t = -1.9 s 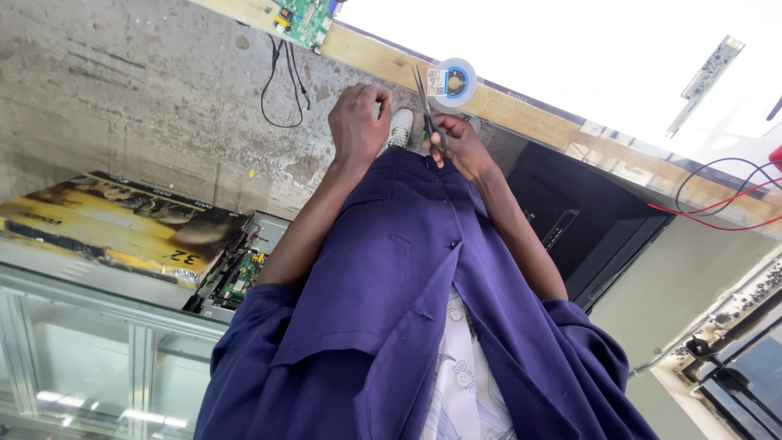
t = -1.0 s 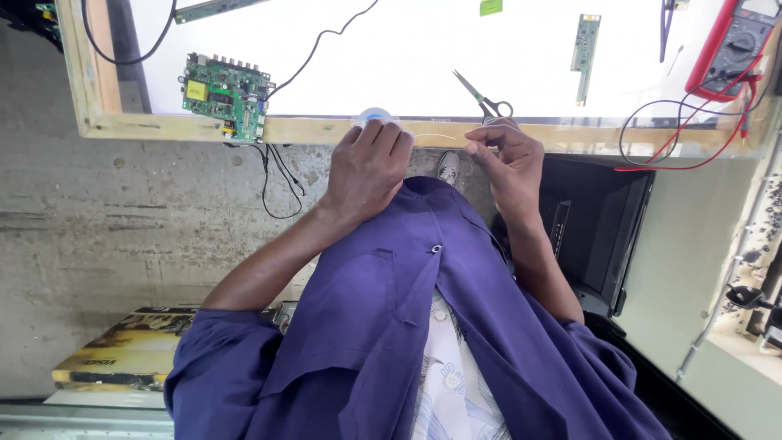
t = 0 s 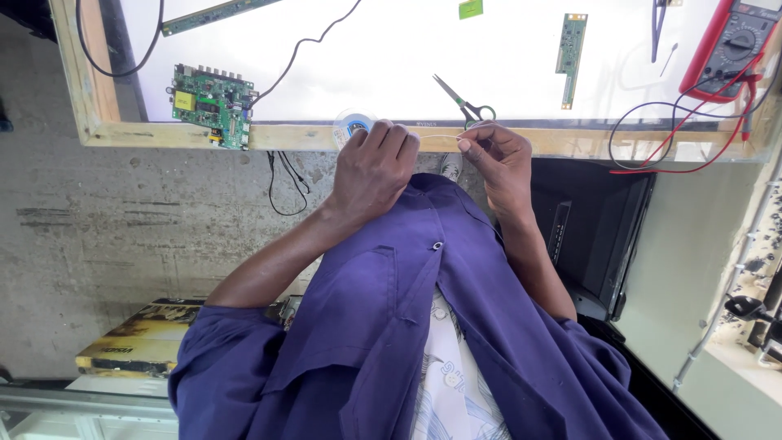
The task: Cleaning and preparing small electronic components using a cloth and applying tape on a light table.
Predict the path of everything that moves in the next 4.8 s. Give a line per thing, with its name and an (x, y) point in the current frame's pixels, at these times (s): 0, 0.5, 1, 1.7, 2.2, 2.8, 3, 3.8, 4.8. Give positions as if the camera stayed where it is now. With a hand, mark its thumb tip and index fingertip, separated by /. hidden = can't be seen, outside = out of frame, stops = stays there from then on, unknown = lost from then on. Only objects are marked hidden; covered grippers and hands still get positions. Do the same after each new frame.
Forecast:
short thin copper wire strand: (440, 136) (445, 136) (446, 135) (449, 133) (469, 132) stops
left hand: (400, 150)/(405, 146) (408, 147)/(411, 144) (411, 146)/(414, 143) (415, 147)/(418, 141) (427, 150)/(437, 137) (432, 133)/(439, 129) (431, 132)/(438, 130) (434, 134)/(438, 132) (437, 127)/(439, 130)
right hand: (455, 142)/(456, 140) (462, 140)/(462, 137) (463, 140)/(462, 138) (466, 137)/(468, 139) (487, 127)/(489, 130) (493, 131)/(485, 134) (492, 132)/(485, 132) (486, 129)/(488, 130) (490, 136)/(485, 140)

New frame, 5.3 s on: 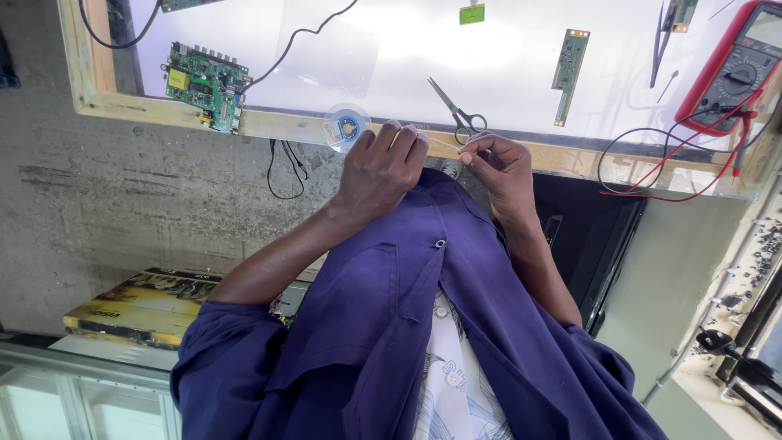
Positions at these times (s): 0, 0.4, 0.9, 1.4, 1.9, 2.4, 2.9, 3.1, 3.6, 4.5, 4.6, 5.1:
short thin copper wire strand: (444, 143) (450, 151) (481, 131) (491, 34) (471, 12) stops
left hand: (414, 140)/(417, 142) (413, 158)/(421, 152) (424, 155)/(427, 146) (450, 34)/(452, 29) (448, 16)/(451, 7) (447, 13)/(451, 2) (448, 10)/(451, 1) (448, 11)/(451, 2) (448, 10)/(452, 2) stops
right hand: (457, 156)/(461, 156) (465, 155)/(470, 156) (505, 133)/(509, 132) (507, 33)/(512, 32) (490, 8)/(495, 11) (492, 11)/(498, 14) (495, 10)/(500, 13) stops

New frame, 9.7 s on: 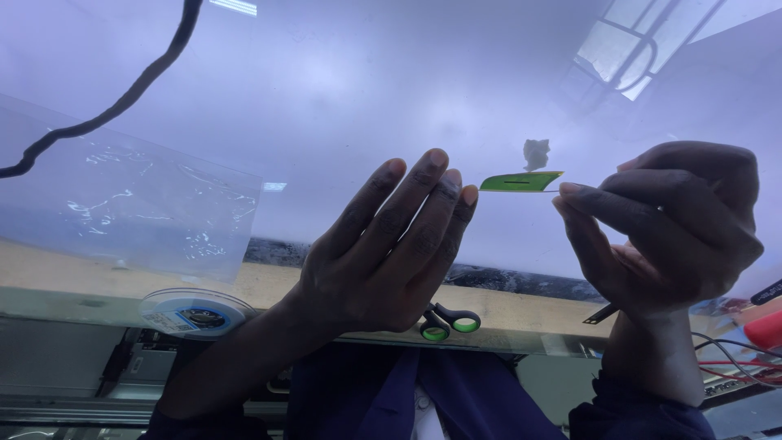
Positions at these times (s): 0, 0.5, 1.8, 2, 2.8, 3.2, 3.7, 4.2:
left hand: (461, 203)/(472, 186) (460, 208)/(470, 189) (449, 223)/(471, 190) (451, 221)/(472, 191) (465, 209)/(471, 191) (464, 212)/(471, 190) (454, 216)/(473, 190) (460, 211)/(476, 190)
right hand: (566, 176)/(570, 194) (577, 203)/(574, 202) (499, 222)/(485, 199) (499, 225)/(484, 202) (523, 221)/(501, 202) (525, 224)/(501, 204) (551, 231)/(526, 205) (552, 227)/(527, 199)

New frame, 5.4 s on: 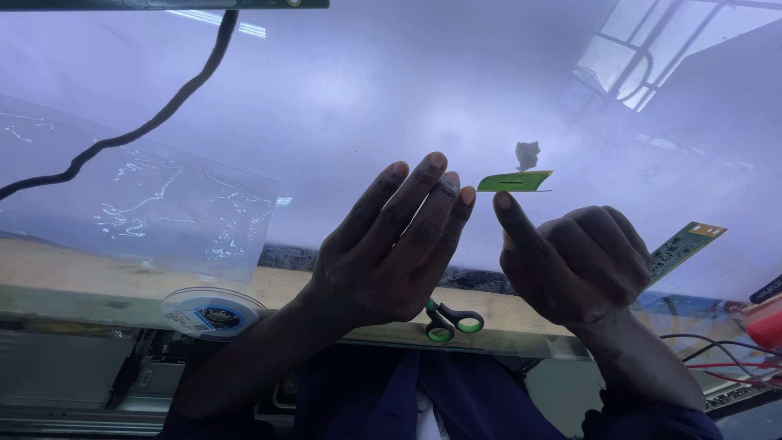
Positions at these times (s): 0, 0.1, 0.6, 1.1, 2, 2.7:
left hand: (462, 208)/(468, 187) (461, 208)/(468, 187) (451, 215)/(467, 188) (457, 211)/(470, 188) (448, 214)/(469, 191) (448, 217)/(468, 193)
right hand: (532, 215)/(500, 201) (518, 213)/(494, 201) (508, 204)/(484, 193) (531, 219)/(511, 207) (555, 182)/(566, 158) (544, 174)/(553, 175)

